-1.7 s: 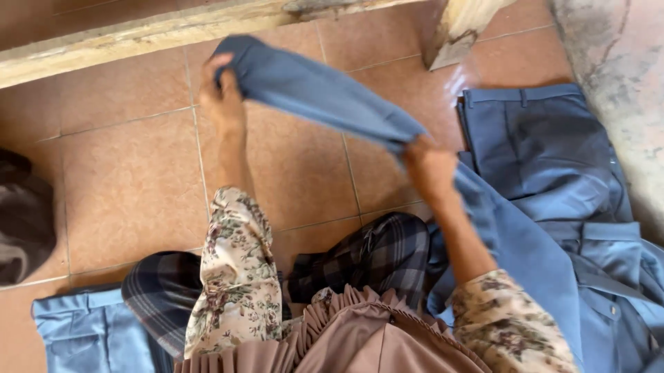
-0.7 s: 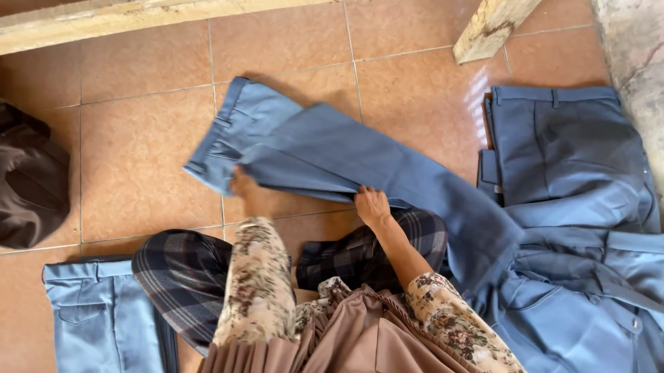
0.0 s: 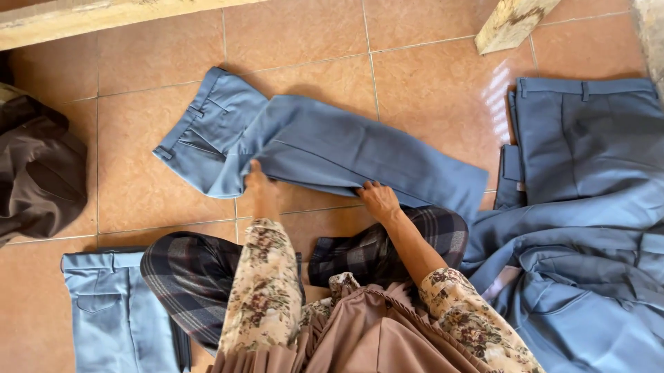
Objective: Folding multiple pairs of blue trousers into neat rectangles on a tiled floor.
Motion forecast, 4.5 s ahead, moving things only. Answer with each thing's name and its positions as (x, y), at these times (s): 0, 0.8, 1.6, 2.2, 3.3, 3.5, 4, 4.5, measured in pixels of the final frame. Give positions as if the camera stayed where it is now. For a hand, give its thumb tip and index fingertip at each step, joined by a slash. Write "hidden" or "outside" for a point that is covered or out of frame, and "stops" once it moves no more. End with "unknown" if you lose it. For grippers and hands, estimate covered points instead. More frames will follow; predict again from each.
blue trousers: (316, 143) (301, 140) (302, 144) (305, 142) (337, 155) (355, 157) (318, 147) (316, 144)
left hand: (259, 154)/(259, 162) (326, 192)/(327, 175) (333, 191)/(331, 183) (331, 190)/(333, 181) (376, 206)/(385, 187) (405, 209)/(422, 193) (315, 165)/(318, 173) (308, 181)/(301, 164)
right hand: (368, 195)/(361, 193) (433, 151)/(434, 142) (436, 143)/(441, 133) (435, 146)/(456, 146) (491, 107)/(492, 97) (495, 102)/(493, 89) (378, 151)/(383, 140) (424, 165)/(436, 162)

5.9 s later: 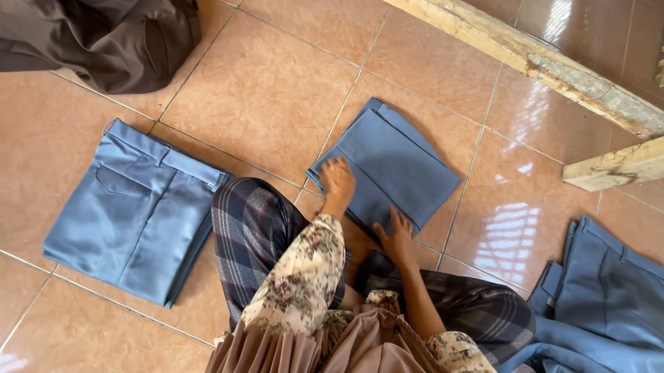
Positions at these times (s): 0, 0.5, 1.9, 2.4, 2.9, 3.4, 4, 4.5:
blue trousers: (386, 168) (393, 177) (394, 165) (387, 191) (406, 207) (367, 175) (100, 226) (107, 214)
left hand: (338, 168)/(339, 161) (326, 179)/(321, 175) (389, 214)/(369, 223) (386, 237)/(368, 238) (391, 243)/(379, 232) (323, 219)/(327, 175) (97, 294)/(68, 294) (113, 286)/(79, 288)
right hand: (374, 225)/(391, 207) (368, 236)/(396, 210) (397, 219)/(404, 221) (429, 206)/(430, 214) (462, 208)/(460, 207) (448, 126)/(438, 115) (166, 181)/(180, 155) (187, 180)/(196, 149)

